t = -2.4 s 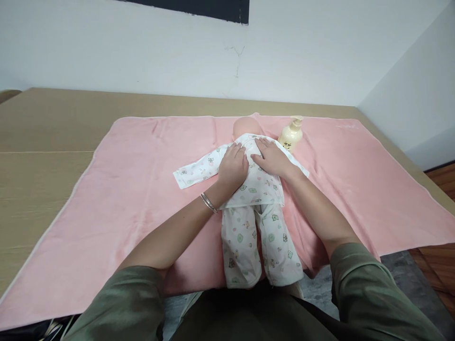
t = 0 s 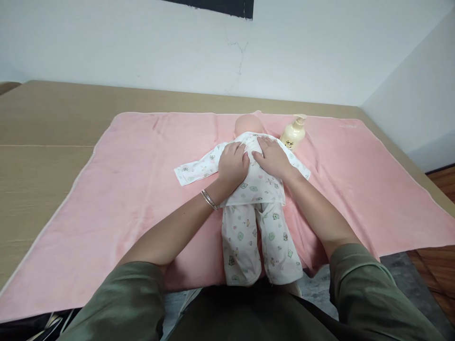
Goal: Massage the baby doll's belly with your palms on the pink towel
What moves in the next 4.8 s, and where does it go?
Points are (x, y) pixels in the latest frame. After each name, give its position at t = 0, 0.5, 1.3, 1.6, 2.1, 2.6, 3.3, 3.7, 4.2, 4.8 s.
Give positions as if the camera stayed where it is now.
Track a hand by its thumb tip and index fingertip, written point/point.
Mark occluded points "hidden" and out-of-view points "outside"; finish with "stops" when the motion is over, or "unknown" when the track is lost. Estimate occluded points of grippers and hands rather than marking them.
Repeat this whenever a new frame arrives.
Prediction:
left hand: (245, 153)/(246, 146) (244, 154)/(246, 145) (245, 154)/(245, 144) (244, 155)/(245, 143) (243, 154)/(246, 145) (244, 154)/(245, 145) (246, 152)/(244, 140) (246, 152)/(243, 141) (247, 105)/(277, 110) (241, 118)/(265, 126)
right hand: (254, 152)/(258, 138) (254, 152)/(257, 143) (254, 152)/(256, 138) (254, 154)/(258, 141) (254, 153)/(257, 139) (253, 153)/(255, 138) (256, 150)/(251, 137) (253, 152)/(249, 141) (290, 123)/(296, 103) (285, 111)/(286, 115)

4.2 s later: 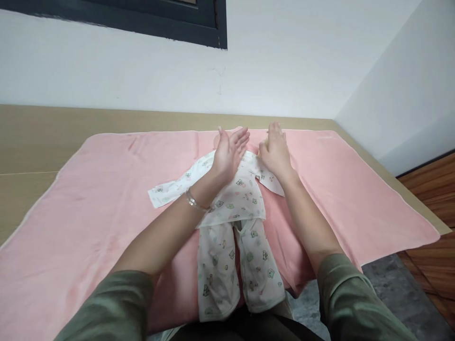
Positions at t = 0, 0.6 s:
left hand: (217, 127)/(249, 129) (213, 139)/(240, 144)
right hand: (264, 140)/(268, 122) (258, 130)/(261, 133)

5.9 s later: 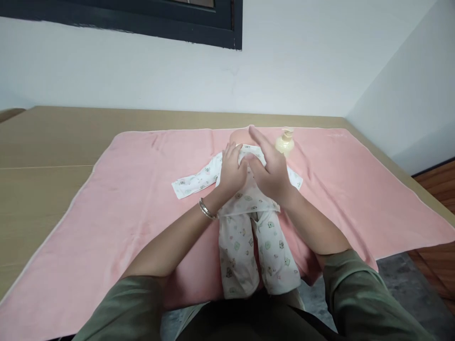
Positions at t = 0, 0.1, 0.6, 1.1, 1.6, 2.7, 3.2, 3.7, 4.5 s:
left hand: (246, 157)/(246, 145) (238, 156)/(242, 149) (237, 161)/(237, 154) (239, 161)/(242, 156) (239, 161)/(240, 159) (239, 161)/(237, 154) (239, 162)/(237, 154) (239, 161)/(238, 157) (241, 163)/(240, 164)
right hand: (252, 156)/(244, 129) (246, 157)/(238, 143) (246, 160)/(247, 150) (246, 162)/(248, 151) (247, 165)/(246, 155) (246, 162)/(247, 152) stops

